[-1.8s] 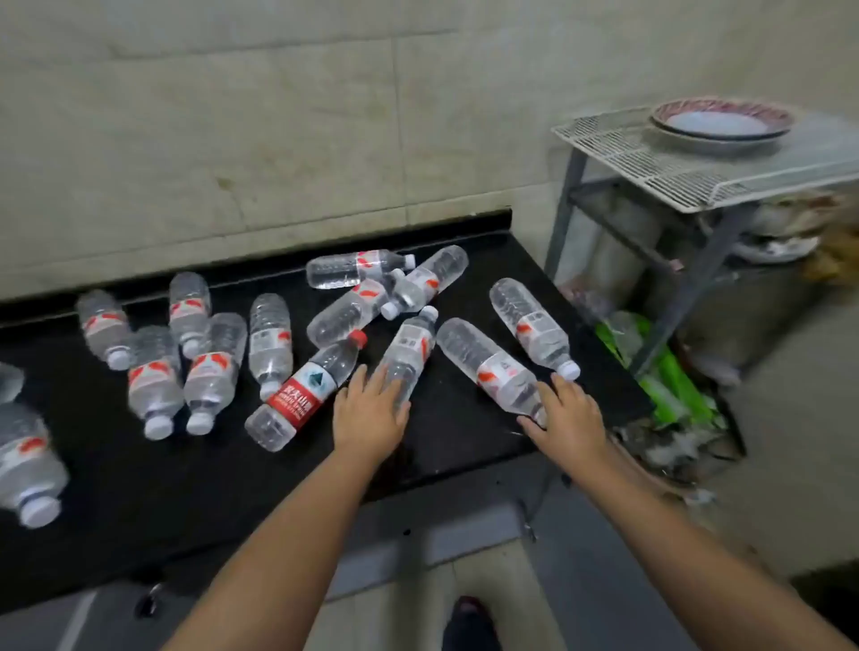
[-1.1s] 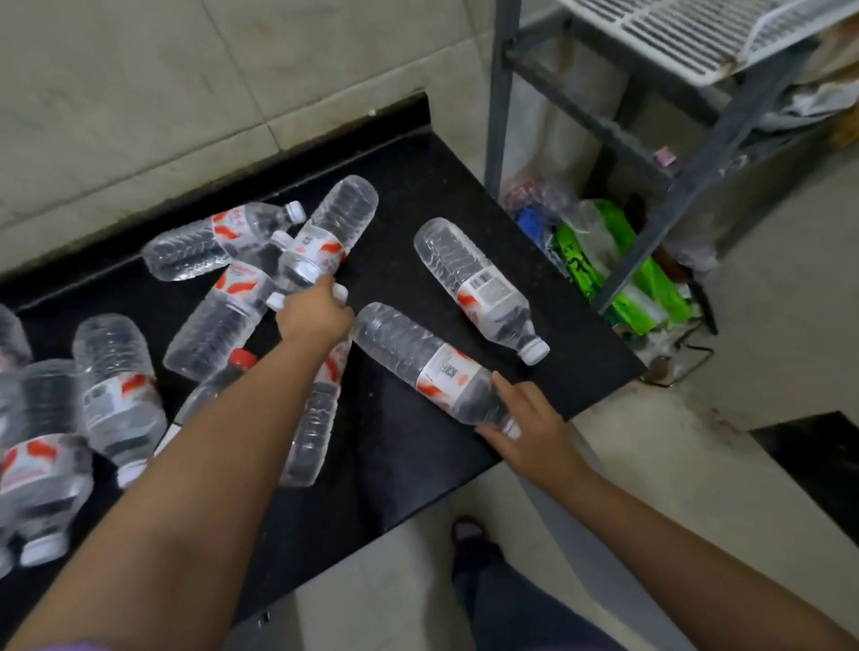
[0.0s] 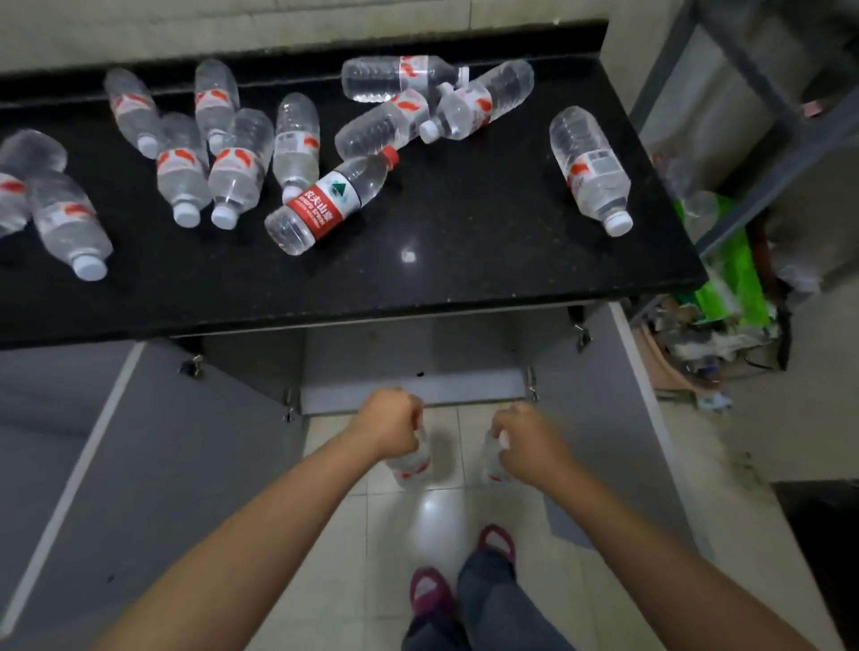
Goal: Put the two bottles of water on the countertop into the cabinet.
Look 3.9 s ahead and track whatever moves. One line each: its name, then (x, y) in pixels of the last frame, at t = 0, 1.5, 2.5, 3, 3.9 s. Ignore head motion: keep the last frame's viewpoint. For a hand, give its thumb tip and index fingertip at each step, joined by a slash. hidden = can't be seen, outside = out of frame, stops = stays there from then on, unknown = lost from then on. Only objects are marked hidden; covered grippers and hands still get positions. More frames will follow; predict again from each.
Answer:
white-capped water bottle: (409, 456) (445, 382) (445, 380) (444, 381) (490, 345)
white-capped water bottle: (495, 456) (496, 358) (502, 351) (506, 348) (507, 345)
left hand: (408, 429)/(417, 421) (445, 362)/(442, 340) (444, 362)/(443, 339) (442, 368)/(442, 349) (497, 329)/(495, 318)
right hand: (508, 444)/(493, 429) (501, 344)/(503, 335) (509, 329)/(513, 323) (510, 330)/(515, 315) (509, 340)/(516, 318)

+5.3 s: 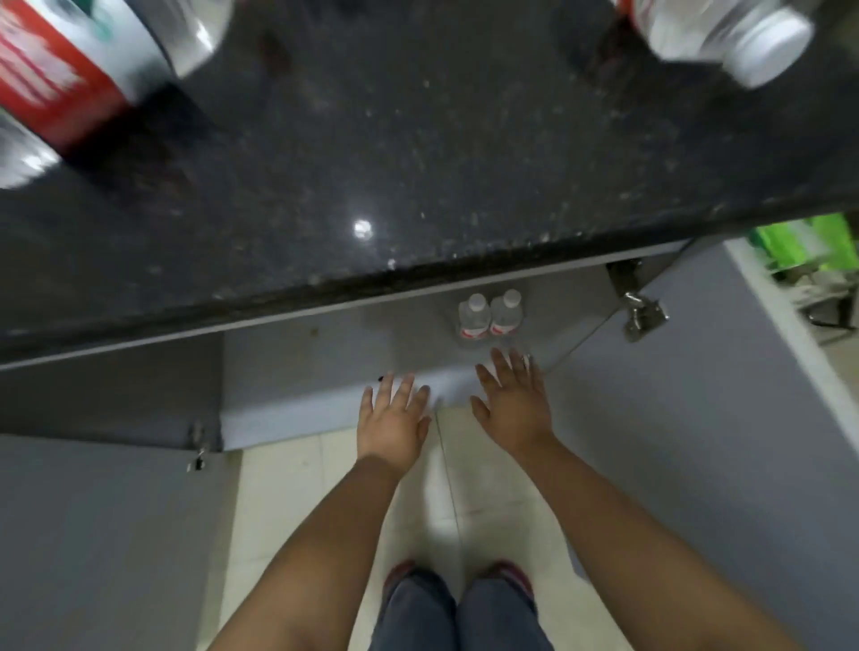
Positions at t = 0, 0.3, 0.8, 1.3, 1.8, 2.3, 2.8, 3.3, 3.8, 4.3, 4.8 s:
red-capped water bottle: (87, 67) (87, 67) (87, 67) (29, 33) (61, 47) hidden outside (366, 449) (382, 404) stops
white-capped water bottle: (705, 27) (705, 27) (705, 27) outside outside hidden outside (420, 442) (427, 393) (423, 369) (433, 346)
left hand: (427, 409)/(423, 377) (408, 480)/(389, 405) (292, 108)/outside outside outside unknown
right hand: (482, 429)/(494, 410) (468, 501)/(484, 471) (722, 76)/(731, 89) (672, 39)/outside (686, 89)/(733, 5) unknown

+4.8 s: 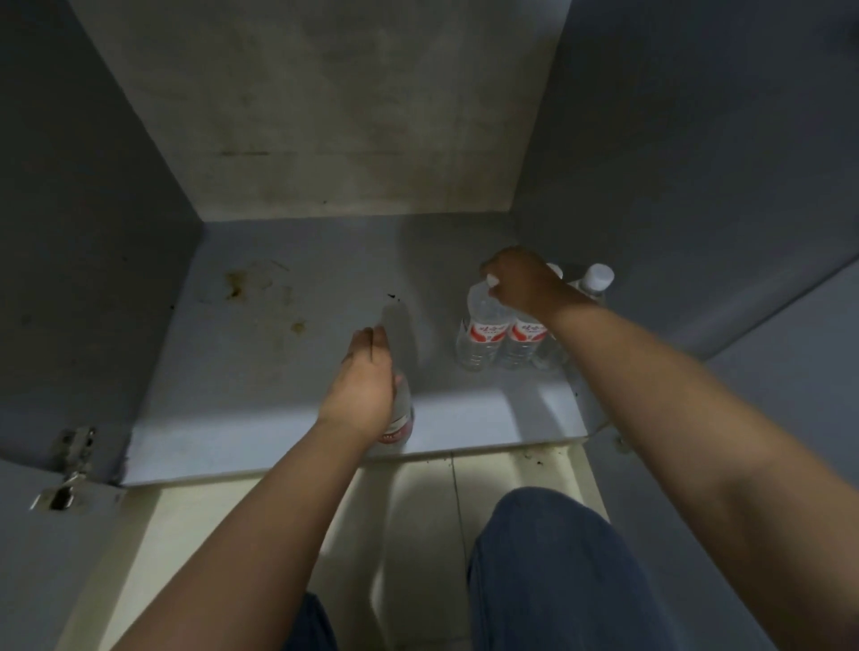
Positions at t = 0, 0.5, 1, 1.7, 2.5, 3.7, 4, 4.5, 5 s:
red-capped water bottle: (396, 413) (396, 399) (453, 326) (451, 325) (438, 293) stops
white-capped water bottle: (485, 325) (486, 324) (490, 320) (486, 323) (492, 301) stops
left hand: (393, 369)/(375, 321) (391, 360)/(383, 335) (455, 289)/(440, 275) (459, 283)/(442, 265) (399, 315)/(395, 278) unknown
right hand: (491, 283)/(484, 272) (499, 288)/(492, 257) (515, 297)/(493, 250) (504, 305)/(490, 253) (452, 303)/(460, 291) unknown

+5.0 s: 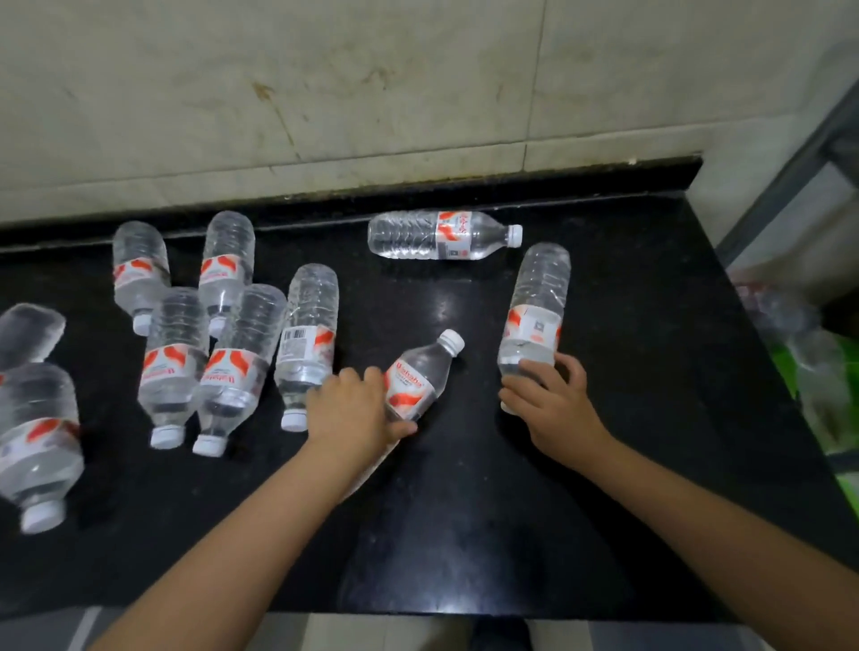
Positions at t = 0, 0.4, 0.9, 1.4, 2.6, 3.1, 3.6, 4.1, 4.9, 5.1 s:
white-capped water bottle: (408, 389) (388, 382) (317, 594) outside (395, 526) (397, 531) (400, 532) (401, 529) (430, 488) (435, 485)
white-capped water bottle: (534, 315) (553, 333) outside outside (456, 524) (458, 523) (451, 519) (454, 490) stops
left hand: (414, 420)/(368, 383) (456, 351)/(451, 328) (293, 646)/(302, 572) outside (392, 520)/(387, 494) (388, 531)/(401, 505) (388, 525)/(381, 501) (386, 534)/(376, 508) (420, 485)/(418, 459) (427, 482)/(425, 456)
right hand: (527, 396)/(504, 387) (553, 399)/(538, 404) outside outside (451, 516)/(456, 506) (450, 518)/(456, 503) (446, 516)/(449, 500) (452, 489)/(457, 477) (451, 482)/(451, 458) (453, 480)/(452, 455)

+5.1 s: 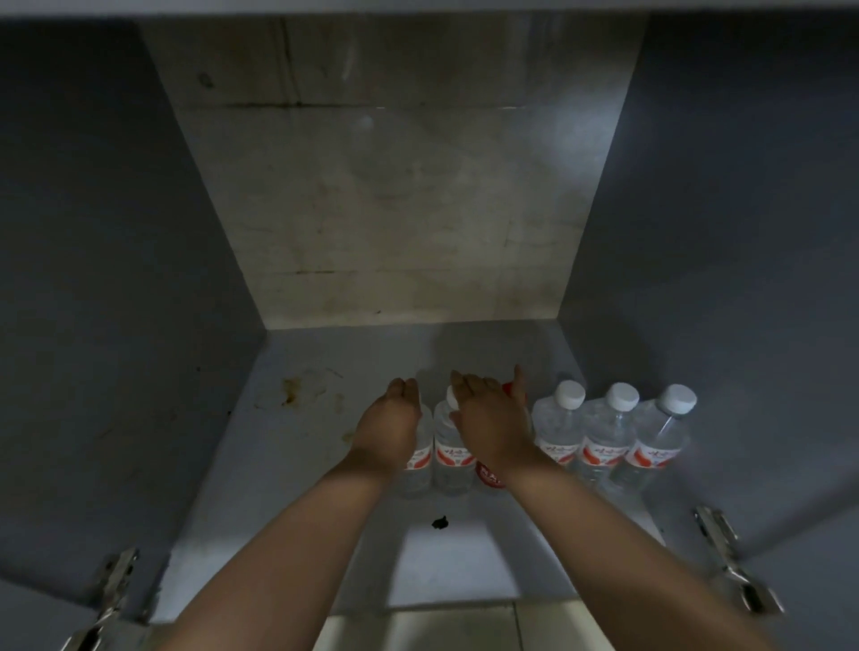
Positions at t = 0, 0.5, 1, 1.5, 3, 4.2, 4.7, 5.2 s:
white-capped water bottle: (416, 450) (403, 436) stops
white-capped water bottle: (454, 444) (448, 422) stops
white-capped water bottle: outside outside outside outside outside hidden (127, 649) (211, 588)
white-capped water bottle: outside outside outside outside outside hidden (220, 582) (310, 563)
left hand: (407, 409)/(405, 366) (396, 414)/(397, 371) outside/(36, 603) unknown
right hand: (457, 402)/(454, 362) (445, 422)/(451, 393) outside/(302, 649) unknown

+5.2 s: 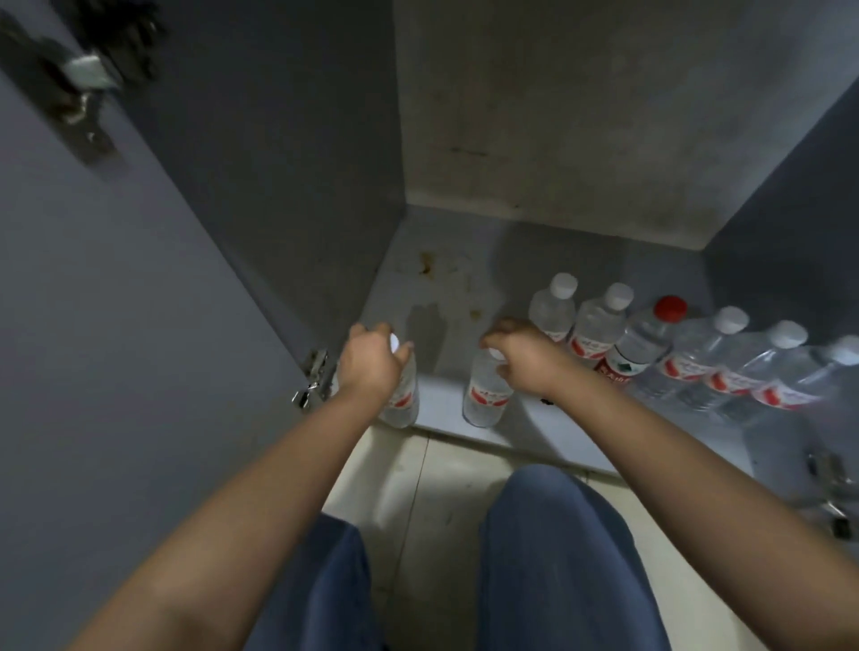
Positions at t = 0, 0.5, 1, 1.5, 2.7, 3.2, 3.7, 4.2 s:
white-capped water bottle: (397, 388) (393, 390) (385, 385) (396, 377) (465, 308) (461, 303) (440, 207) (440, 207)
white-capped water bottle: (489, 388) (484, 359) (495, 320) (499, 322) (501, 317) (498, 314) (493, 206) (493, 206)
left hand: (410, 344)/(387, 339) (411, 340)/(398, 295) (412, 344)/(395, 295) (402, 365)/(400, 310) (472, 280)/(467, 265) (480, 278)/(480, 249) (378, 427)/(373, 391) unknown
right hand: (499, 363)/(481, 344) (492, 319)/(475, 300) (507, 285)/(499, 269) (511, 292)/(500, 275) (526, 295)/(507, 255) (504, 285)/(498, 250) (461, 381)/(478, 394) unknown

